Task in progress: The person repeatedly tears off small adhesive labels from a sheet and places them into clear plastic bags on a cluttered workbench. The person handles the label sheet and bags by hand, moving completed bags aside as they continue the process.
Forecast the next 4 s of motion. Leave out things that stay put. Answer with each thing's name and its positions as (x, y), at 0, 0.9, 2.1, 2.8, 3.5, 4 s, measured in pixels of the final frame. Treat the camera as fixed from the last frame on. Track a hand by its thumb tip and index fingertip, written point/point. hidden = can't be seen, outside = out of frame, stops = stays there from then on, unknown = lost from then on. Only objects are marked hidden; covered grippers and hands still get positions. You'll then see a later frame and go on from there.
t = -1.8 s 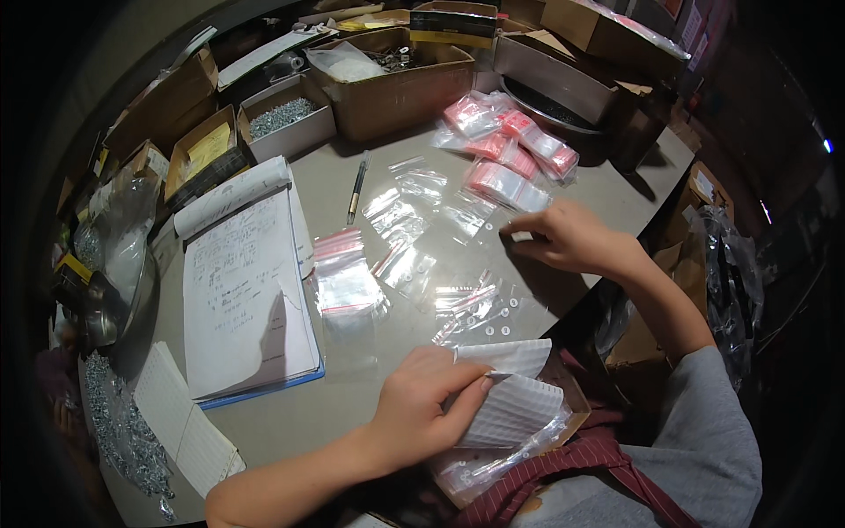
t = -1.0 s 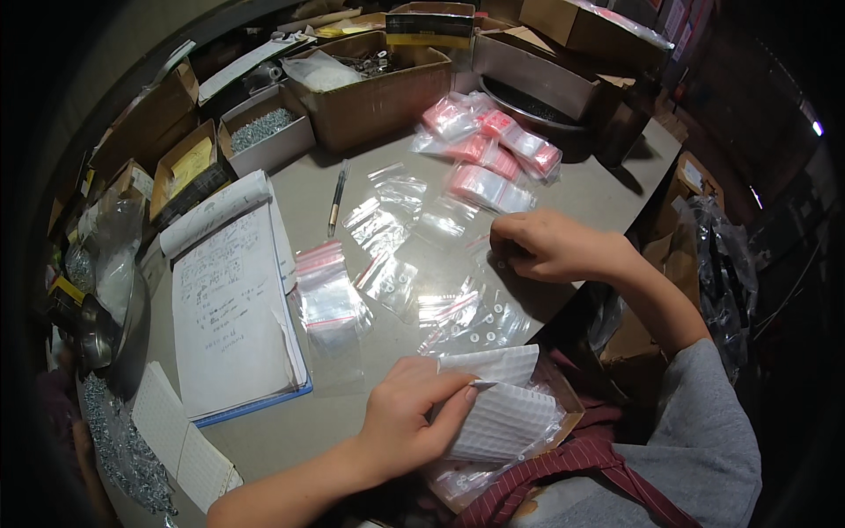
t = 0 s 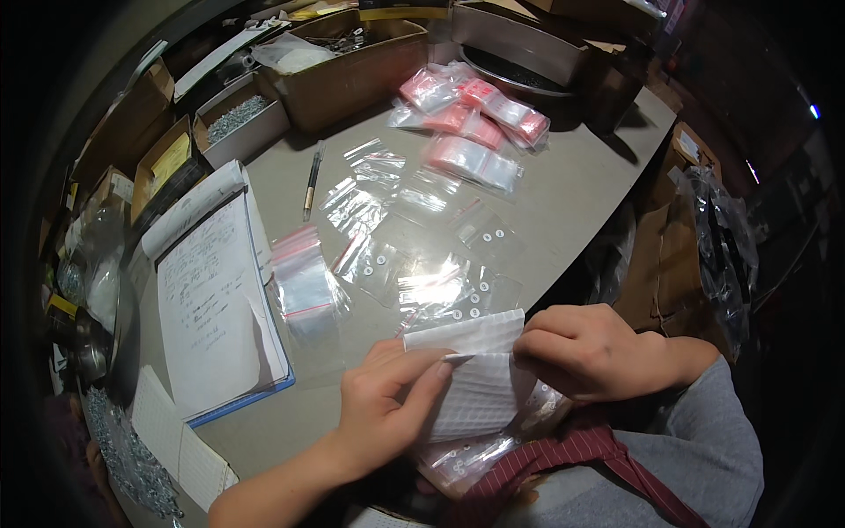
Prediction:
white sticker label sheet: (478, 393) (484, 395) (484, 382) (489, 371) (489, 386) (488, 388)
white sticker label sheet: (466, 337) (472, 339) (460, 326) (458, 321) (472, 329) (473, 329)
small clear zip bag: (428, 195) (425, 205) (420, 223) (420, 223) hidden hidden
left hand: (445, 369)/(451, 358) (459, 367)/(457, 357) (434, 366)/(441, 350) (431, 363)/(434, 347) (457, 360)/(457, 350) (460, 360)/(459, 349)
right hand: (542, 365)/(522, 345) (425, 204)/(437, 183) (546, 359)/(542, 336) (568, 329)/(560, 320) (399, 179)/(407, 166) (389, 154)/(385, 145)

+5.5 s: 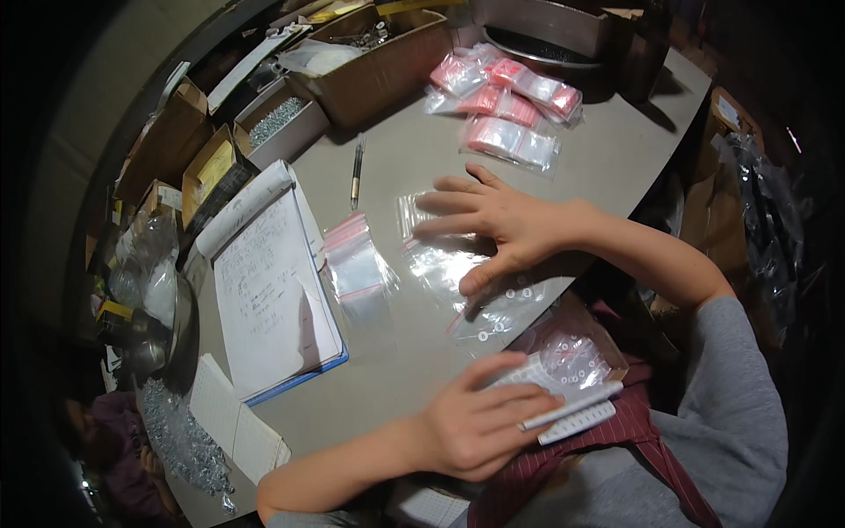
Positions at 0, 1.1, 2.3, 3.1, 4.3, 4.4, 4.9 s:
white sticker label sheet: (565, 420) (546, 400) (487, 355) (494, 355) (499, 351) (508, 356) (487, 352)
white sticker label sheet: (570, 403) (530, 332) (456, 291) (452, 294) (483, 284) (473, 290) (456, 284)
left hand: (525, 434)/(537, 422) (463, 392)/(478, 360) (463, 327)/(461, 316) (481, 328)/(478, 315) (470, 321)/(467, 294) (478, 332)/(473, 300) (461, 325)/(458, 299)
right hand: (471, 297)/(423, 227) (575, 370)/(541, 352) (525, 309)/(511, 290) (523, 303)/(499, 281) (560, 318)/(523, 278) (550, 314)/(520, 285) (567, 348)/(509, 287)

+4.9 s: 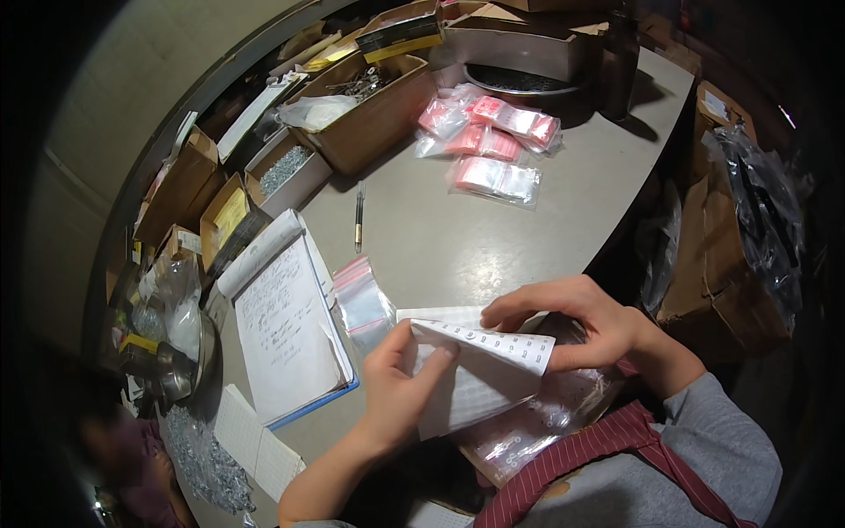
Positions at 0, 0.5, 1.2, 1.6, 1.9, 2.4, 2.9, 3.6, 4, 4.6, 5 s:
white sticker label sheet: (478, 372) (475, 377) (482, 387) (486, 393) (493, 381) (494, 379) (507, 381) (493, 385) (492, 391) (517, 418) (511, 409)
white sticker label sheet: (449, 314) (443, 319) (449, 321) (454, 329) (460, 324) (463, 327) (494, 352) (487, 376) (495, 367) (481, 344) (498, 334)
left hand: (455, 350)/(451, 328) (452, 358)/(447, 334) (460, 354)/(460, 338) (462, 361)/(462, 348) (455, 357)/(455, 346) (453, 360)/(452, 351) (466, 395)/(491, 377) (481, 403)/(499, 387) (482, 395)/(495, 379) (490, 402)/(496, 383) (481, 390)/(487, 369)
right hand: (550, 365)/(494, 314) (511, 343)/(480, 322) (504, 342)/(494, 324) (509, 353)/(494, 343) (521, 342)/(512, 330) (543, 319)/(549, 335) (527, 349)/(514, 357) (521, 378)/(505, 373) (524, 392)/(493, 346) (510, 361)/(482, 319) (520, 342)/(505, 315)

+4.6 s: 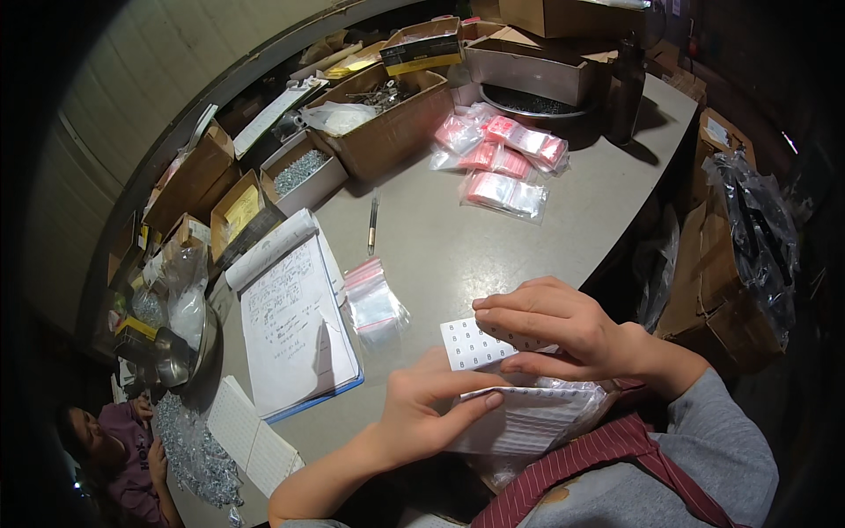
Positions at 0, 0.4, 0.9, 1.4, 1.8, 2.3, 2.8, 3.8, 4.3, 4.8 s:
white sticker label sheet: (518, 417) (512, 408) (498, 390) (495, 391) (496, 391) (497, 387) (511, 388) (496, 380) (491, 389) (495, 380)
white sticker label sheet: (486, 343) (501, 336) (495, 354) (494, 349) (491, 347) (494, 335) (517, 349) (494, 329) (477, 334) (494, 328)
stack of clear zip bags with red seals: (374, 298) (374, 298) (374, 298) (374, 298) (374, 298) (374, 298) (366, 305) (403, 288) stops
small clear zip bag: hidden hidden hidden hidden hidden hidden hidden (470, 248) (473, 254) (479, 263)
left hand: (492, 400)/(498, 382) (483, 389)/(490, 369) (477, 379)/(487, 359) (470, 378)/(483, 358) (472, 375)/(483, 356) (464, 367)/(472, 349) (491, 379)/(498, 360) (476, 360)/(477, 344) (468, 356)/(471, 346) (474, 351)/(475, 341)
right hand: (512, 361)/(489, 319) (521, 345)/(509, 318) (518, 353)/(512, 342) (521, 354)/(512, 342) (520, 352)/(515, 342) (534, 322)/(521, 320) (386, 332)/(347, 302) (522, 254)/(495, 243) (525, 346)/(504, 326) (491, 266)/(496, 259)

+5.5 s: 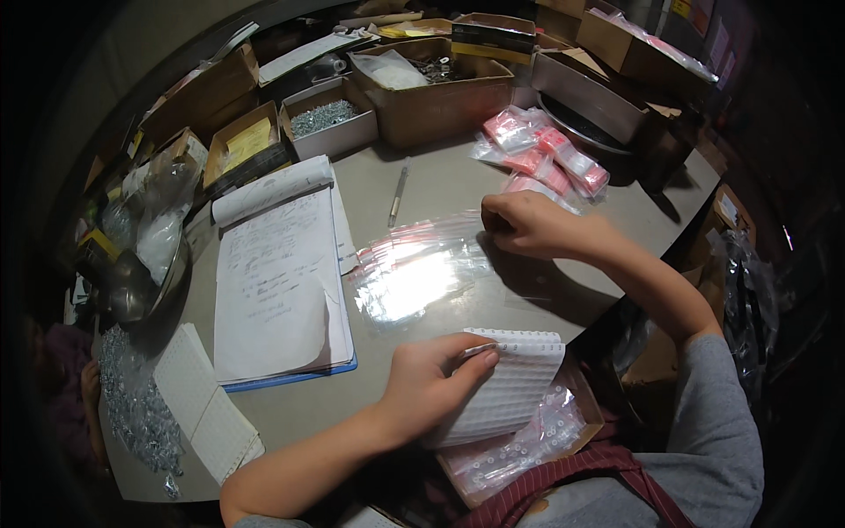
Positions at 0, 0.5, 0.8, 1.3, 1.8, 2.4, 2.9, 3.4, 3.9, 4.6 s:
white sticker label sheet: (504, 393) (496, 398) (493, 401) (505, 399) (502, 401) (515, 408) (510, 425) (493, 406) (489, 390) (500, 389)
white sticker label sheet: (515, 338) (495, 339) (494, 342) (519, 347) (518, 346) (524, 361) (525, 388) (498, 352) (508, 335) (513, 338)
small clear zip bag: (531, 280) (531, 280) (531, 280) (534, 280) (533, 291) (546, 315) (550, 363) hidden hidden hidden
small clear zip bag: (486, 238) (490, 233) (490, 233) (490, 233) (484, 243) (519, 274) (541, 358) hidden hidden hidden
left hand: (491, 360)/(489, 347) (489, 366)/(490, 347) (485, 367)/(491, 349) (491, 369)/(493, 352) (493, 369)/(495, 354) (489, 383)/(495, 369) (482, 401)/(496, 389) (479, 373)/(484, 361) (480, 354)/(482, 347) (493, 359)/(489, 351)
right hand: (500, 240)/(498, 225) (537, 337)/(508, 312) (520, 341)/(514, 324) (533, 279)/(533, 267) (488, 242)/(482, 225) (528, 289)/(522, 242) (560, 380)/(538, 341) (552, 376)/(546, 351) (565, 351)/(556, 339) (482, 250)/(483, 247)

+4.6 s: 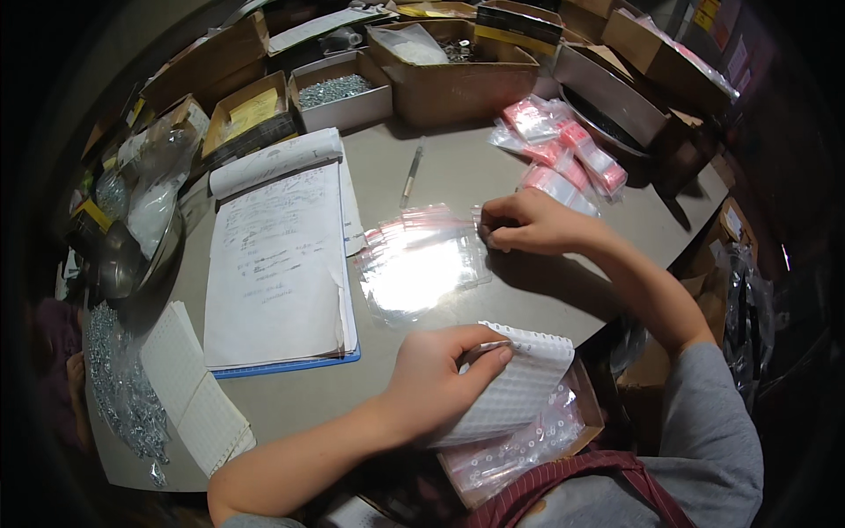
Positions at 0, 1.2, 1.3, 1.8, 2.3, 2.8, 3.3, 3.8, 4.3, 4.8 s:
white sticker label sheet: (510, 388) (506, 401) (508, 400) (508, 399) (506, 401) (510, 395) (499, 408) (509, 402) stops
white sticker label sheet: (526, 335) (529, 345) (529, 344) (531, 343) (530, 342) (528, 339) (500, 343) (535, 352) stops
small clear zip bag: (475, 243) (560, 253) (566, 254) (545, 279) (553, 283) (553, 283) (553, 283) (551, 289) (536, 282) (536, 282)
small clear zip bag: hidden (527, 240) (539, 242) (507, 239) stops
left hand: (504, 357)/(500, 347) (501, 364)/(500, 347) (501, 365)/(501, 348) (501, 364)/(500, 347) (501, 363)/(499, 346) (501, 363)/(499, 345) (504, 372)/(503, 359) (506, 372)/(505, 356) (504, 372)/(508, 357) (512, 373)/(511, 360)
right hand: (495, 240)/(496, 238) (559, 262)/(569, 247) (571, 265)/(588, 249) (523, 287)/(499, 224) (533, 245)/(514, 224) (542, 237)/(544, 207) (521, 354)/(515, 332) (545, 289)/(544, 282) (533, 247)/(521, 233) (543, 236)/(539, 219)

